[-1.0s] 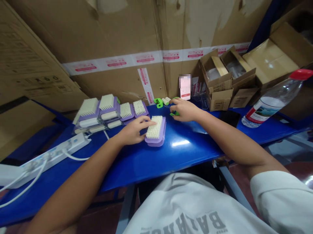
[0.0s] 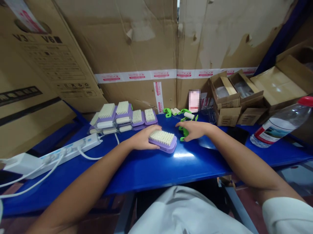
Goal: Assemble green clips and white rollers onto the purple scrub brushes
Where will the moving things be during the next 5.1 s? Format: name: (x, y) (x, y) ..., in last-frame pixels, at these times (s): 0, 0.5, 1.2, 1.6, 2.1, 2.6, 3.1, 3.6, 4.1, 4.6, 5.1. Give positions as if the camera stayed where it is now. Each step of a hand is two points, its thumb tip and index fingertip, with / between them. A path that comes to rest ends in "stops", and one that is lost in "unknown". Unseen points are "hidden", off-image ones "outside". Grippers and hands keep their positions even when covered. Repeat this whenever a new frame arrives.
purple scrub brush with white bristles: (163, 140) (162, 135) (163, 135) (163, 135) (164, 134) (164, 134) stops
left hand: (158, 148)/(161, 131) (156, 145)/(159, 126) (157, 145)/(160, 126) (158, 145)/(155, 118) (159, 145)/(156, 123) (159, 146)/(159, 128) stops
right hand: (183, 141)/(174, 126) (181, 143)/(173, 126) (182, 144)/(173, 125) (180, 142)/(174, 125) (180, 144)/(176, 128) (179, 145)/(173, 128) (177, 146)/(172, 130) (175, 147)/(172, 132) (176, 131)/(174, 121) (198, 106)/(197, 98) (196, 105)/(196, 97)

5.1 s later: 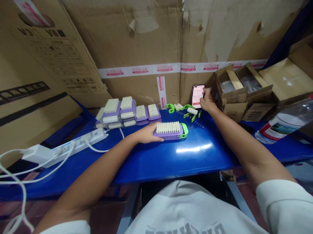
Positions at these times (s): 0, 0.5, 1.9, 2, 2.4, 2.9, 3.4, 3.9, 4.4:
right hand: (200, 101)/(201, 93) (201, 100)/(201, 91) (179, 141)/(171, 118) (178, 141)/(172, 118) (177, 140)/(170, 119) stops

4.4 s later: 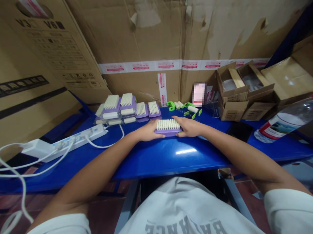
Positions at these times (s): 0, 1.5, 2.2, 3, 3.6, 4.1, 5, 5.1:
right hand: (176, 136)/(170, 117) (184, 136)/(180, 122) (184, 135)/(179, 123) (183, 135)/(179, 123) (183, 135)/(179, 124) stops

